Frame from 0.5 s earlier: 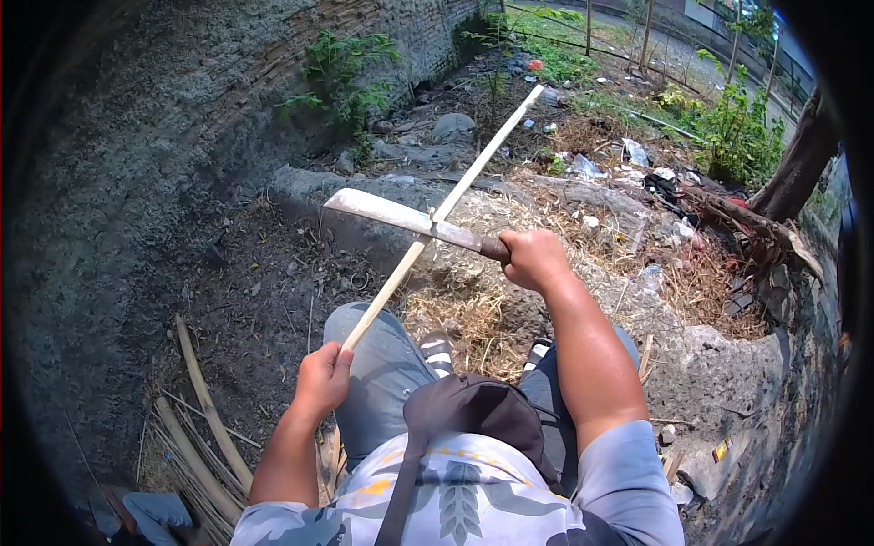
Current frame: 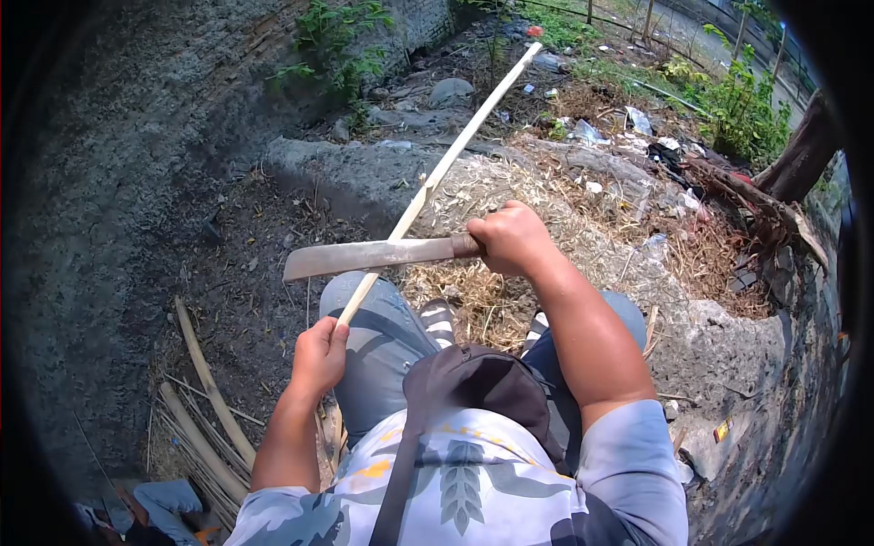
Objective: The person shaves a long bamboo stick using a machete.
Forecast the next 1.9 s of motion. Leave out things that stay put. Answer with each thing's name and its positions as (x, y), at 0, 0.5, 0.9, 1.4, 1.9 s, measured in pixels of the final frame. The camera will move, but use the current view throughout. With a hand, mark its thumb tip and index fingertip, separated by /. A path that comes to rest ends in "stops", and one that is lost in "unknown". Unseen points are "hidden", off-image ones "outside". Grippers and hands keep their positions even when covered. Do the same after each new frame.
long pale bamboo stick: (432, 184) (439, 184) (425, 202) (445, 177) (435, 181)
machete with wooden handle: (391, 253) (393, 214) (480, 142) (384, 243) (380, 230)
left hand: (344, 324)/(342, 332) (350, 326)/(350, 337) (327, 340)/(324, 353) (348, 326)/(346, 339) (349, 335)/(351, 346)
right hand: (491, 241)/(487, 232) (491, 253)/(483, 242) (537, 209)/(540, 200) (487, 241)/(484, 231) (480, 244)/(482, 235)

